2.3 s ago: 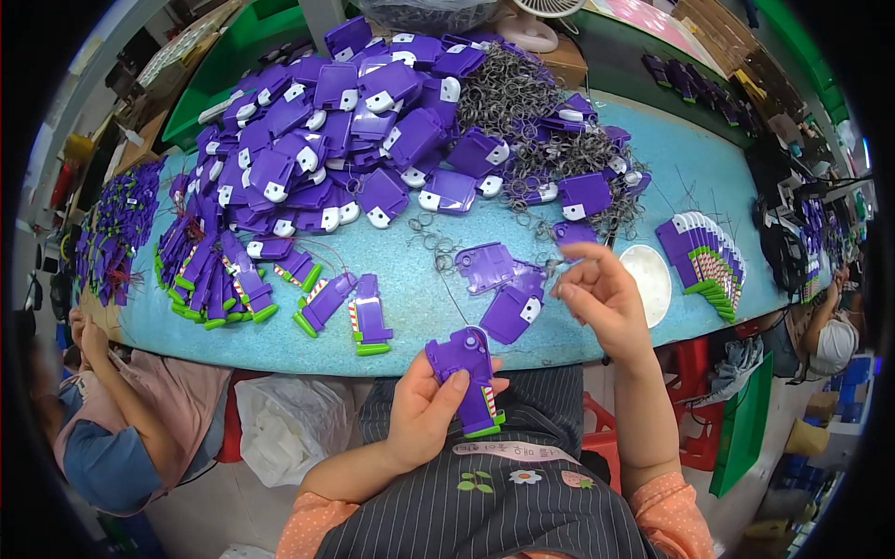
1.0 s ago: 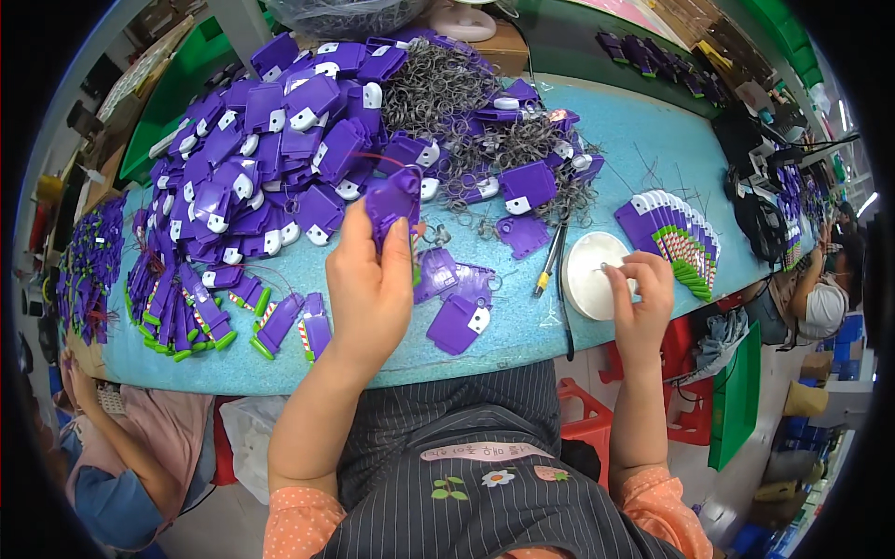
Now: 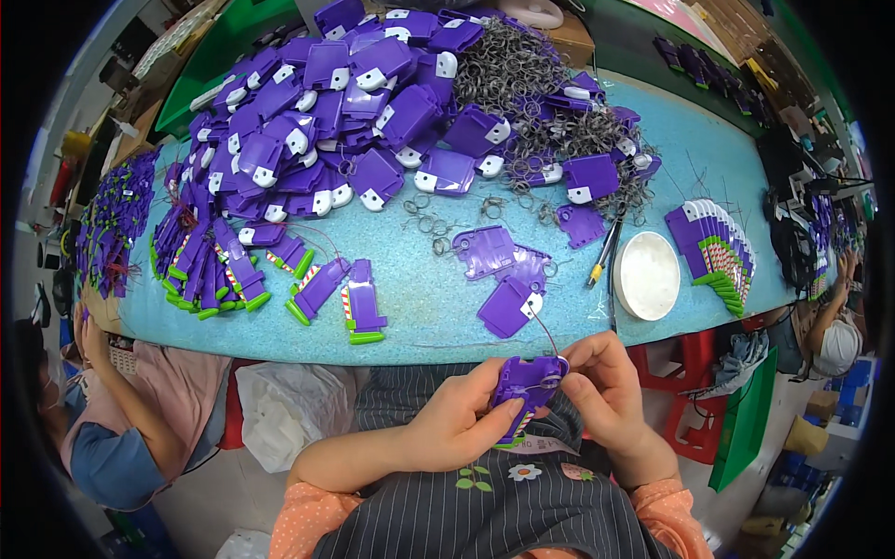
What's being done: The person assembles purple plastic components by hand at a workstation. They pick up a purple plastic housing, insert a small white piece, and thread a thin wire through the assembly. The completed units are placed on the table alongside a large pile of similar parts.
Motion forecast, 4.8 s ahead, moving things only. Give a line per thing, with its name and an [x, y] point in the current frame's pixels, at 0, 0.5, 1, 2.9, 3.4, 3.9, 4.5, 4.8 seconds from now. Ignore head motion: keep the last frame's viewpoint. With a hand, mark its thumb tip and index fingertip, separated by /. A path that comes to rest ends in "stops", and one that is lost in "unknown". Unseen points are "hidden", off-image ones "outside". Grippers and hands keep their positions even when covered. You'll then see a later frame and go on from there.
purple housing half: [526, 379] [482, 400] [488, 399] [466, 374] [465, 361] [606, 341] hidden hidden
purple cover with white tip: [510, 307] [510, 307] [520, 403] [470, 371] [469, 357] [612, 337] [675, 226] [675, 226]
purple striped leg with green foot: [515, 422] [488, 444] [490, 458] [514, 402] [507, 388] [599, 333] [691, 260] [691, 260]
metal torsion spring: [555, 370] [503, 390] [503, 379] hidden hidden hidden hidden hidden
purple housing half: hidden hidden hidden hidden hidden hidden [441, 191] [485, 349]
purple cover with white tip: [445, 173] [445, 173] [445, 173] [445, 173] [445, 173] [445, 173] [448, 186] [491, 345]
left hand: [518, 405]/[535, 373] [480, 427]/[498, 393] [489, 433]/[501, 386] [465, 378]/[470, 360] [475, 367]/[476, 349] [522, 342]/[501, 295] [419, 228]/[418, 204] [467, 390]/[474, 348]
right hand: [564, 379]/[572, 367] [525, 344]/[538, 311] [533, 396]/[530, 371] [527, 413]/[529, 405] [519, 395]/[519, 389] [615, 353]/[623, 327] [623, 290]/[652, 258] [484, 393]/[501, 314]

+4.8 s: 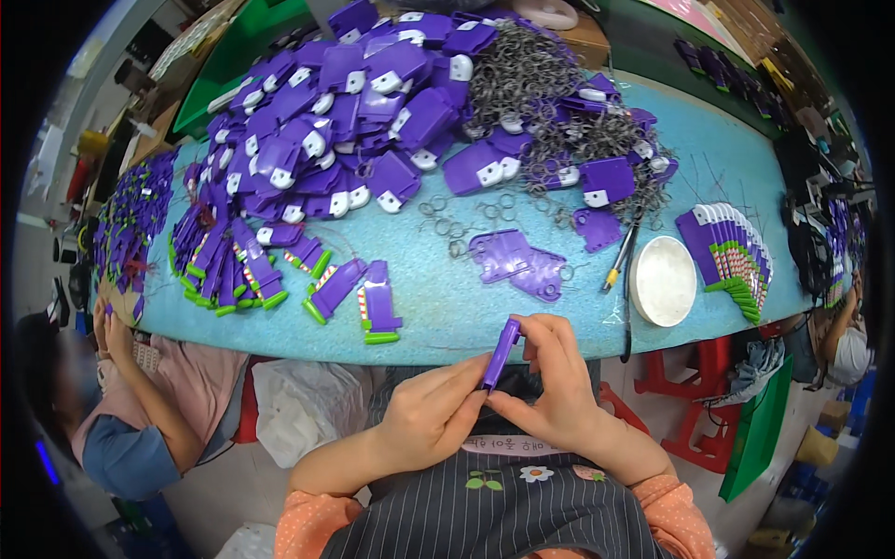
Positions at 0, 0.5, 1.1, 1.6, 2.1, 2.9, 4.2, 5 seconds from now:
purple housing half: [499, 354] [461, 352] [327, 293] [417, 333] [439, 353] [435, 320] [482, 374] [482, 374]
purple cover with white tip: [505, 349] [467, 348] [492, 280] stops
purple striped leg with green foot: [378, 303] [378, 303] [386, 297] [466, 368] [519, 325] [486, 339] [488, 410] [497, 411]
purple striped leg with green foot: [334, 291] [334, 291] [334, 291] [434, 332] [449, 322] [380, 315] stops
left hand: [480, 394]/[488, 352] [444, 384]/[449, 354] [314, 300]/[327, 297] [415, 339]/[421, 322] [432, 356]/[434, 335] [427, 334]/[450, 306] [487, 394]/[494, 365] [480, 390]/[480, 363]
right hand: [497, 397]/[516, 319] [466, 375]/[481, 320] [398, 354]/[383, 310] [457, 369]/[465, 333] [501, 384]/[498, 374] [516, 338]/[510, 319] [516, 366]/[520, 350] [503, 381]/[497, 349]

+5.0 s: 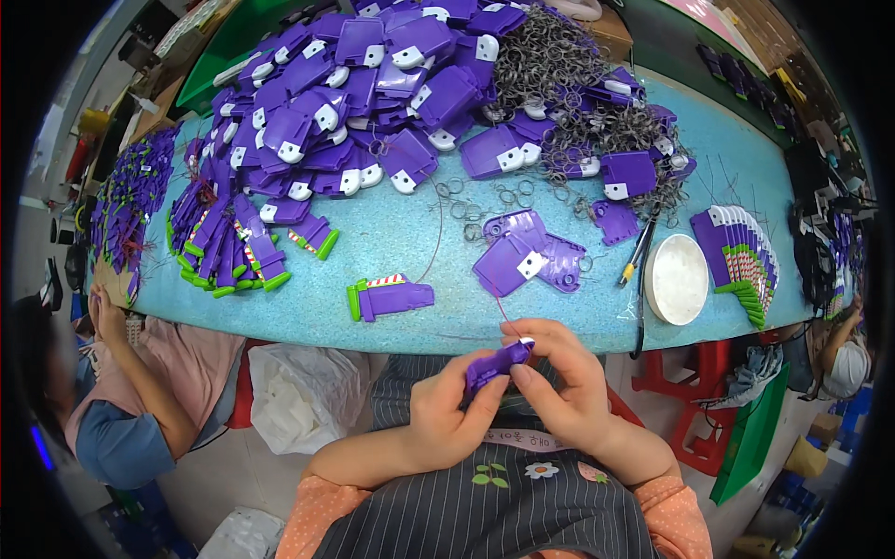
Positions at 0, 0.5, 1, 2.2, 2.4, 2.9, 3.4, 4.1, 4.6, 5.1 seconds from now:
purple housing half: [496, 365] [497, 358] [511, 367] [509, 372] [499, 367] [509, 381] [550, 366] [513, 426] [501, 391] [508, 414]
purple cover with white tip: [509, 266] [509, 266] [509, 266] [509, 266] [509, 266] [509, 266] [509, 266] [509, 266] [540, 383] [521, 408]
purple striped leg with green foot: [511, 404] [516, 405] [521, 405] [506, 417] [501, 412] [508, 425] [541, 418] [502, 461] [495, 446] [503, 464]
metal torsion spring: [586, 263] [586, 263] [586, 263] hidden hidden [676, 299] [579, 371] [538, 426] [517, 373] hidden
left hand: [493, 381]/[494, 353] [502, 383]/[511, 344] [511, 392]/[520, 356] [504, 391]/[523, 361] [496, 389]/[514, 357] [506, 402]/[524, 369] [543, 396]/[562, 355] [500, 446]/[527, 423] [498, 428]/[515, 380] [516, 433]/[527, 402]
right hand: [519, 373]/[514, 339] [514, 374]/[513, 355] [536, 373]/[541, 353] [591, 281]/[586, 264] [618, 275]/[618, 258] [692, 310]/[697, 308] [594, 380]/[595, 372] [557, 380]/[552, 356] [551, 377]/[551, 350] [532, 404]/[526, 371]

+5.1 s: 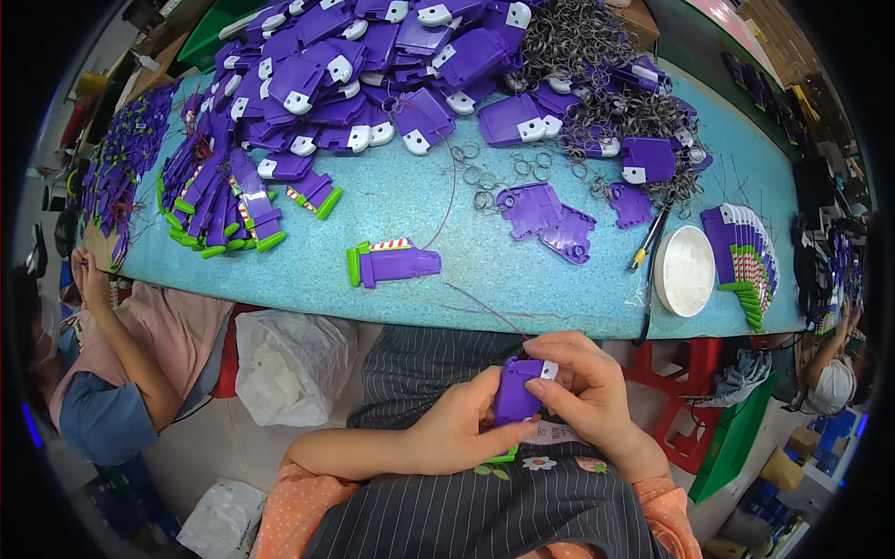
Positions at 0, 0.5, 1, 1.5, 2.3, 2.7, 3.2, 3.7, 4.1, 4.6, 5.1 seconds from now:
purple housing half: [509, 394] [512, 385] [534, 388] [492, 348] [680, 365] [668, 362] [652, 358] hidden hidden hidden hidden
purple cover with white tip: [524, 389] [525, 379] [541, 378] [500, 341] [691, 360] [635, 363] [666, 352] [712, 227] [738, 227] [738, 227] [728, 231]
purple striped leg with green foot: [502, 447] [508, 422] [518, 400] [528, 377] [649, 376] [643, 374] [635, 372] [679, 327] [704, 297] [726, 268] [726, 268]
purple housing half: hidden hidden hidden hidden hidden hidden hidden hidden [665, 231] [556, 281] [494, 248]
purple cover with white tip: [647, 161] [647, 161] [647, 161] [647, 161] [647, 161] [647, 161] [647, 161] [656, 165] [668, 235] [560, 282] [577, 273]
left hand: [517, 415]/[529, 383] [512, 402]/[518, 381] [528, 390]/[535, 363] [512, 359]/[515, 343] [558, 311]/[556, 248] [615, 373]/[632, 347] [595, 339]/[607, 308] [634, 188]/[649, 146] [629, 259]/[676, 208] [525, 304]/[548, 257] [489, 249]/[489, 242]
right hand: [535, 385]/[532, 351] [537, 386]/[552, 375] [550, 404]/[565, 370] [522, 393]/[526, 379] [667, 377]/[675, 355] [605, 371]/[607, 351] [672, 358]/[679, 339] [716, 240]/[733, 242] [690, 278]/[722, 242] [533, 317]/[584, 245] [712, 237]/[734, 230]

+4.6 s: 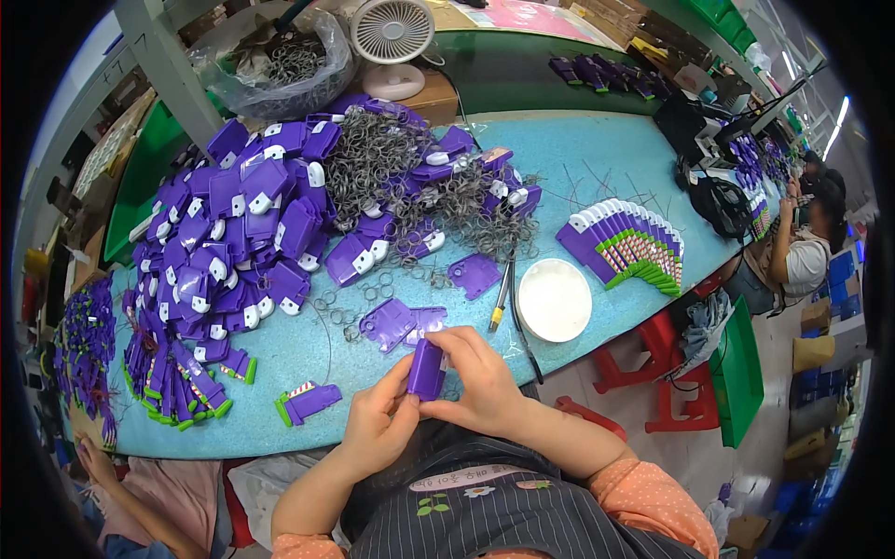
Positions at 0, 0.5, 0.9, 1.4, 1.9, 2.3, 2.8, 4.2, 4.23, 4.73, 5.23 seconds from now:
purple cover with white tip: [578, 238] [577, 241] [571, 243] [573, 242] [623, 263] [464, 439] [452, 442] [565, 241] stops
purple striped leg with green foot: [309, 402] [309, 402] [309, 402] [309, 402] [309, 402] [309, 402] [309, 402] [309, 402] [309, 402] [313, 441] [379, 471]
purple housing half: [422, 370] [371, 363] [376, 369] [317, 406] [270, 375] [267, 376] [267, 376] [281, 364] [281, 364] [285, 405] [369, 442]
purple cover with white tip: [429, 369] [434, 322] stops
metal torsion spring: hidden [450, 397] [450, 397] [450, 397] [450, 397] [450, 397] [450, 397] [449, 368] [448, 370] stops
left hand: [411, 396]/[416, 353] [370, 364]/[371, 358] [372, 373]/[377, 363] [308, 407]/[314, 394] [271, 391]/[238, 370] [453, 459]/[453, 431] [452, 453]/[445, 438] [292, 373]/[266, 348] [292, 372]/[268, 348] [295, 408]/[295, 390] [384, 451]/[393, 430]
right hand: [423, 403]/[432, 334] [566, 255]/[586, 235] [567, 244]/[580, 239] [574, 236]/[583, 231] [618, 278]/[630, 266] [491, 457]/[471, 389] [472, 452]/[458, 412] [463, 381]/[455, 362] [461, 374]/[453, 354] [364, 444]/[344, 430] [426, 377]/[414, 376]

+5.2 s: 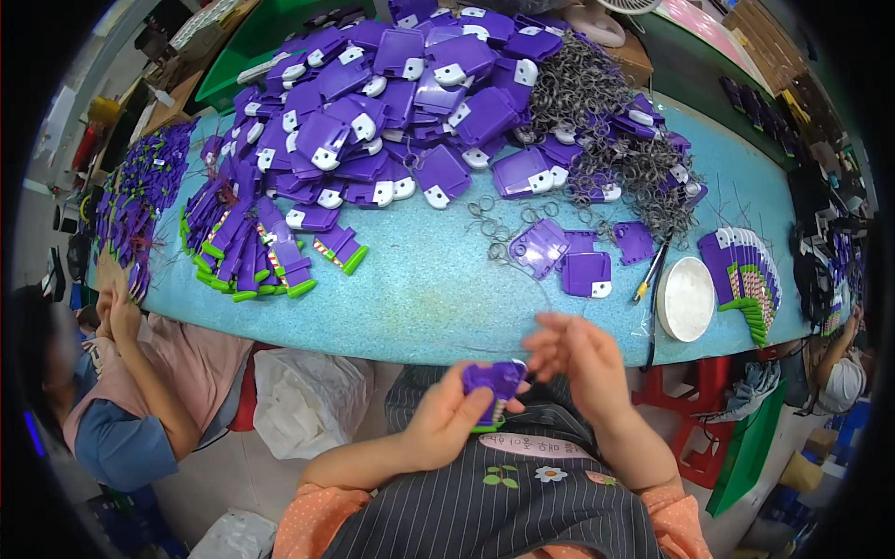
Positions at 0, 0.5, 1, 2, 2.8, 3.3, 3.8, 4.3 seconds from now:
purple striped leg with green foot: [488, 415] [505, 410] [516, 413] [522, 418] [532, 420] [550, 369] [516, 411] [550, 426]
purple housing half: [494, 380] [509, 364] [520, 370] [521, 377] [520, 372] [551, 320] [506, 360] [558, 379]
metal torsion spring: [579, 324] [579, 324] [579, 324] hidden [581, 328] [580, 323] [595, 335] [689, 320]
left hand: [489, 392]/[501, 372] [495, 371]/[516, 353] [510, 388]/[523, 362] [511, 397]/[520, 360] [509, 390]/[516, 358] [541, 340]/[548, 314] [492, 380]/[501, 349] [535, 399]/[550, 371]
right hand: [563, 326]/[541, 320] [553, 372]/[559, 363] [551, 366]/[560, 364] [546, 384]/[551, 337] [585, 342]/[599, 326] [596, 348]/[607, 331] [603, 341]/[611, 333] [699, 331]/[703, 330]

